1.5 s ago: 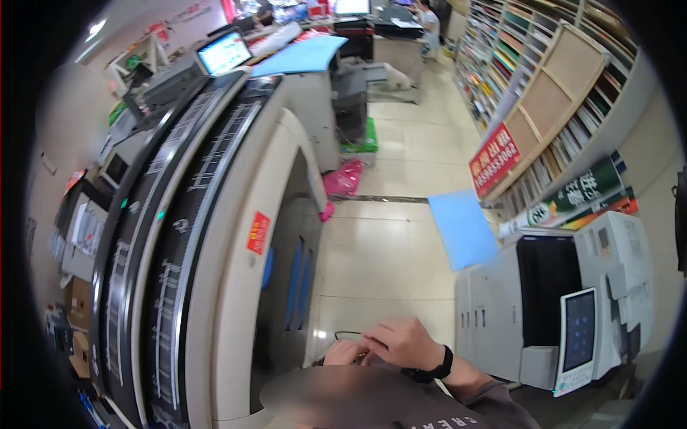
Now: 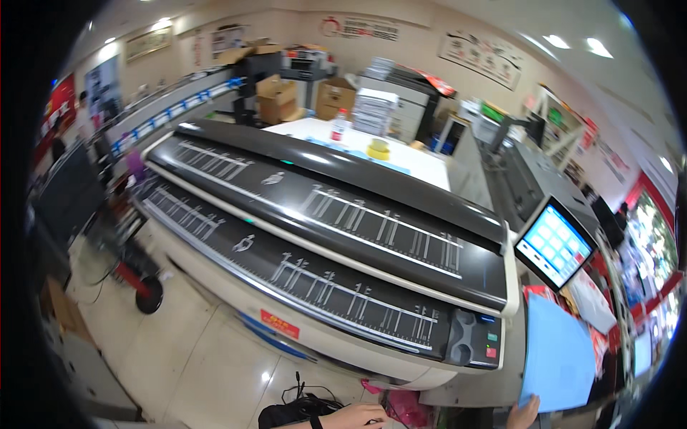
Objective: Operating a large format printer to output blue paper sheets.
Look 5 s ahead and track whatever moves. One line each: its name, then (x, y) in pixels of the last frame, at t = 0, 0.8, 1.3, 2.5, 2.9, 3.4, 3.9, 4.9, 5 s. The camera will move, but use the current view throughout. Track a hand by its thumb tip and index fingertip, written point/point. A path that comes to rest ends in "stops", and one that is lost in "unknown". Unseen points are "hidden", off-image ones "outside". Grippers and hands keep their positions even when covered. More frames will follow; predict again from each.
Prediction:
large blue paper sheet: (558, 354) (559, 355) (556, 371) (432, 418) (290, 427) (215, 321) (277, 287) (235, 259) (235, 259)
left hand: (380, 425)/(380, 420) outside (389, 420)/(390, 414) outside/(357, 418) (248, 425)/(242, 417) (178, 363)/(154, 334) (222, 265)/(213, 237) (206, 228)/(205, 211) (207, 227)/(207, 210)
right hand: (520, 400)/(530, 396) (532, 399)/(537, 396) outside (537, 409)/(544, 399) (309, 428)/(305, 409) (363, 317)/(360, 327) (421, 347)/(418, 357) (309, 294)/(327, 274) (307, 289)/(327, 270)

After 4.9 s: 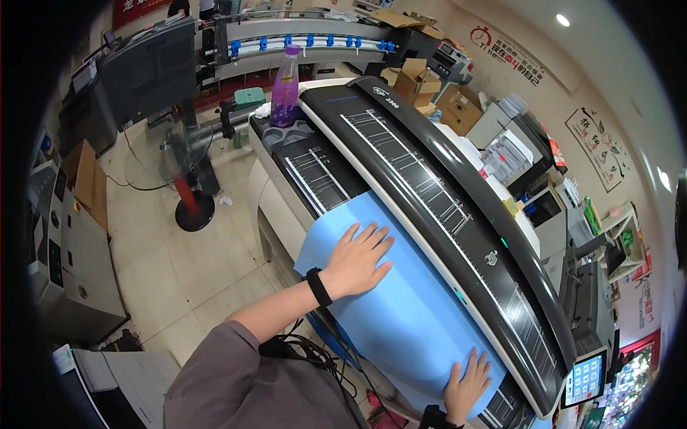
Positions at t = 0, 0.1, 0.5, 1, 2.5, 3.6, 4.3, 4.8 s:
large blue paper sheet: (399, 306) (399, 305) (405, 302) (403, 309) (442, 365) stops
left hand: (387, 263)/(390, 237) (388, 261)/(392, 236) (394, 260)/(396, 236) (339, 362)/(344, 358) outside outside outside outside
right hand: (455, 366)/(473, 353) (457, 363)/(476, 350) (459, 357)/(480, 344) (453, 355)/(476, 345) outside outside outside outside

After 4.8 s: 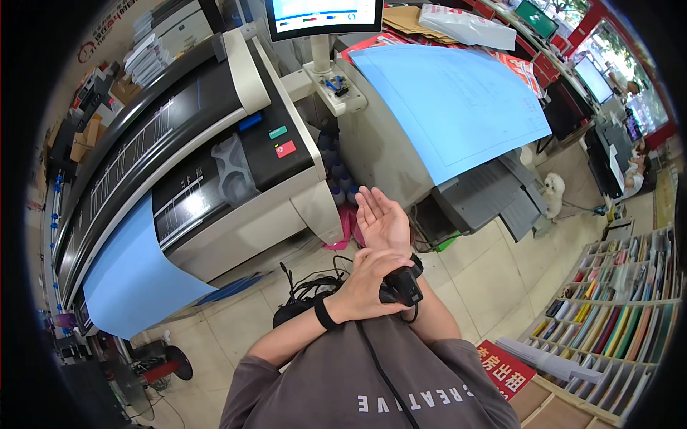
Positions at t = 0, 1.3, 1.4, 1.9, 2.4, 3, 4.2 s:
large blue paper sheet: (453, 102) (453, 102) (453, 102) (453, 102) (453, 102) (455, 97) (499, 255)
left hand: (402, 308)/(406, 260) (310, 192)/(298, 168) (319, 193)/(310, 173) (329, 217)/(329, 210) (303, 262)/(303, 260) (294, 276)/(293, 274) (392, 220)/(386, 194)
right hand: (385, 197)/(370, 189) (309, 283)/(309, 272) (309, 280)/(310, 271) (404, 188)/(383, 186) (419, 166)/(422, 152) (428, 173)/(440, 153) (568, 380)/(556, 376)

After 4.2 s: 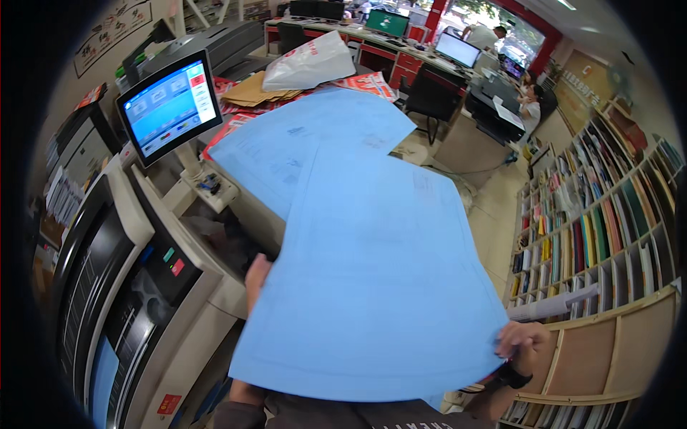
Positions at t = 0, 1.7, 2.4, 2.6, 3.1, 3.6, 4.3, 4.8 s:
large blue paper sheet: (370, 279) outside (131, 403) (128, 402) (121, 418) (119, 415) (122, 413) (129, 406)
left hand: (281, 289)/(268, 270) outside unknown
right hand: (530, 339)/(517, 340) (112, 407)/(117, 407) (151, 333)/(158, 334) (169, 357)/(169, 345) (140, 417)/(124, 397) (130, 408)/(113, 387) (118, 397)/(105, 377) (119, 398)/(106, 381)

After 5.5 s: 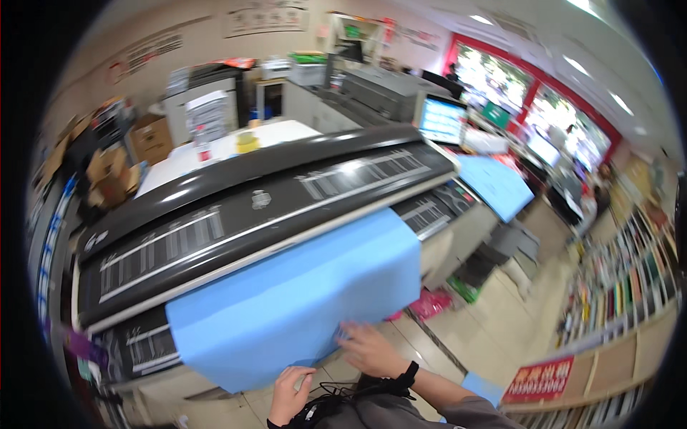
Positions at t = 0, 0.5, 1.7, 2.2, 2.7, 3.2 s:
left hand: (309, 377)/(311, 373) (411, 349)/(412, 345) (490, 285)/(491, 284) (466, 270)/(465, 267) (480, 269)/(478, 267) (480, 269)/(478, 267)
right hand: (351, 360)/(343, 342) (415, 369)/(413, 359) (500, 286)/(501, 284) (499, 220)/(503, 214) (501, 218)/(504, 215) (510, 207)/(510, 205)

